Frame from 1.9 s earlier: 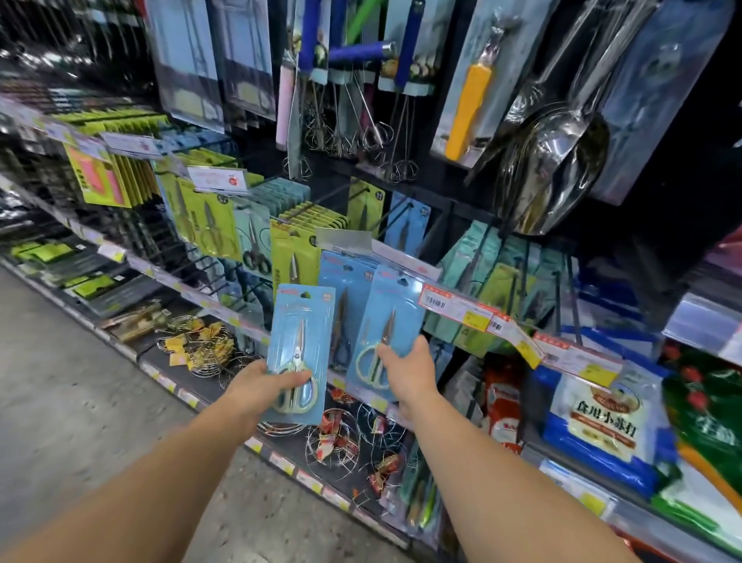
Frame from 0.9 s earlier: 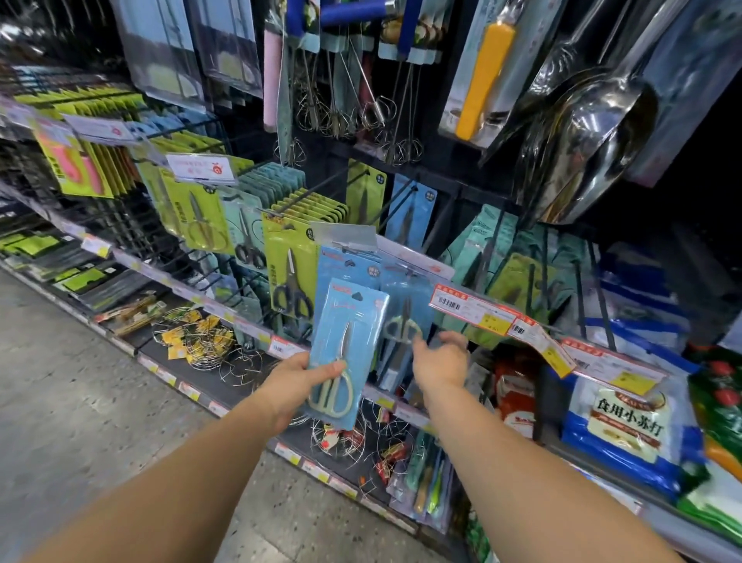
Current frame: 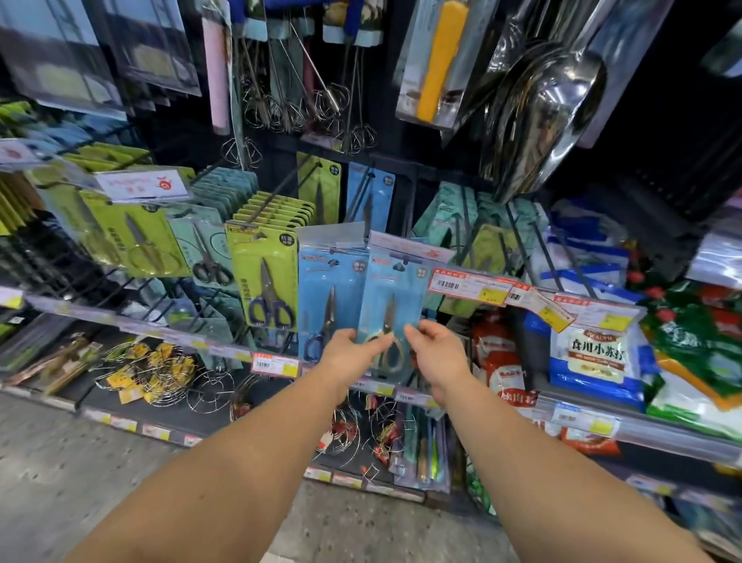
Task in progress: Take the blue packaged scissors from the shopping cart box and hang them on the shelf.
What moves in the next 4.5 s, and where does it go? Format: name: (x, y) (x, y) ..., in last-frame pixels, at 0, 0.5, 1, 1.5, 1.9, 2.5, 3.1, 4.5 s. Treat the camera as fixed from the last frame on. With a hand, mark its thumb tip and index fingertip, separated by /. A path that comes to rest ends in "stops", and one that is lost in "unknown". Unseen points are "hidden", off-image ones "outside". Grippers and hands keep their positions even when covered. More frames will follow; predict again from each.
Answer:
blue pack of pale-handled scissors: (390, 317) (388, 299) stops
left hand: (394, 332)/(365, 332) (412, 370)/(398, 333) (726, 512)/(684, 443) outside outside outside outside outside
right hand: (403, 327)/(409, 324) (437, 359)/(463, 338) outside outside outside outside outside outside

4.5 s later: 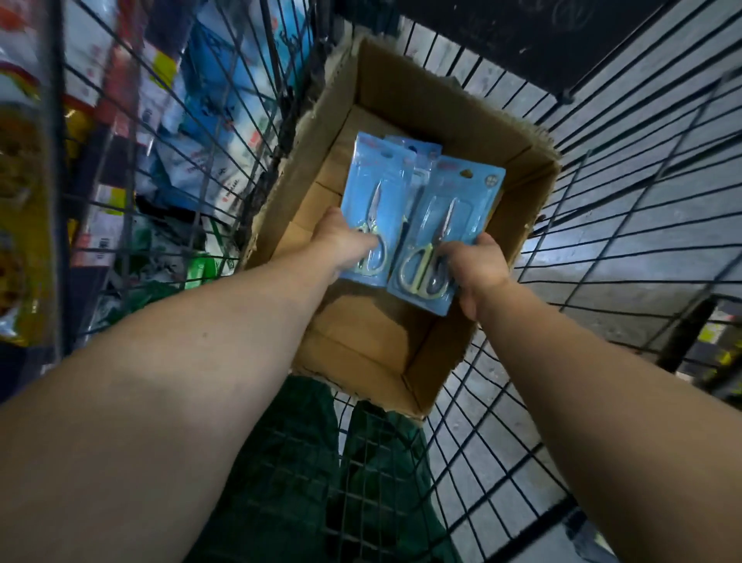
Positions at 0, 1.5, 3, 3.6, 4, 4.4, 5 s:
blue pack of pale-handled scissors: (445, 234) outside outside outside hidden hidden hidden
blue pack of pale-handled scissors: (374, 209) hidden outside outside outside outside outside

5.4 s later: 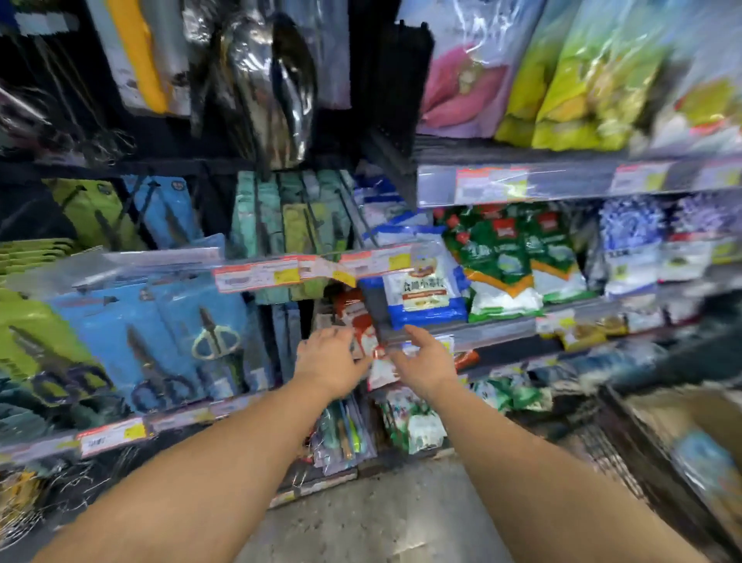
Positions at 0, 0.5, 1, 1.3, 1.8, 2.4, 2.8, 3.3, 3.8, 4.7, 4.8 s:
blue pack of pale-handled scissors: (703, 461) (703, 461) (703, 461) (703, 461) (703, 461) (704, 454) (738, 463) (738, 489) (741, 485) outside outside
blue pack of pale-handled scissors: hidden hidden hidden hidden hidden hidden (718, 437) (715, 458) (725, 454) outside outside
left hand: (371, 356)/(352, 329) (728, 409)/(684, 365) outside outside (739, 440)/(711, 418) (698, 467)/(680, 449) (717, 471)/(712, 469) (703, 467)/(673, 451) (711, 473)/(696, 462) outside outside
right hand: (390, 347)/(405, 325) (732, 409)/(737, 397) outside outside outside (733, 473)/outside (737, 467)/outside (741, 493)/outside outside outside outside

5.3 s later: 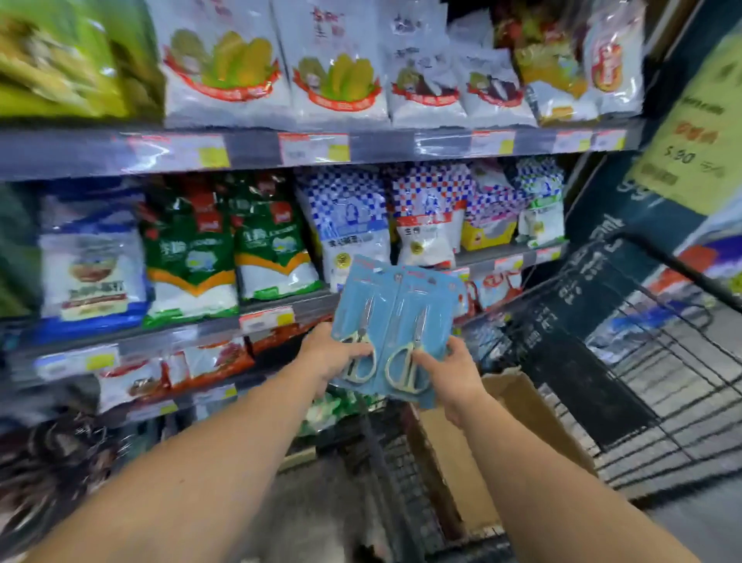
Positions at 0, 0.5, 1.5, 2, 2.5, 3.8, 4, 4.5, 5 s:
blue pack of pale-handled scissors: (419, 333) outside outside outside outside hidden hidden hidden hidden
blue pack of pale-handled scissors: (364, 322) outside outside outside outside outside outside outside outside
left hand: (375, 345)/(365, 336) outside outside outside outside outside outside outside outside
right hand: (413, 348)/(425, 338) outside outside outside outside outside outside outside outside

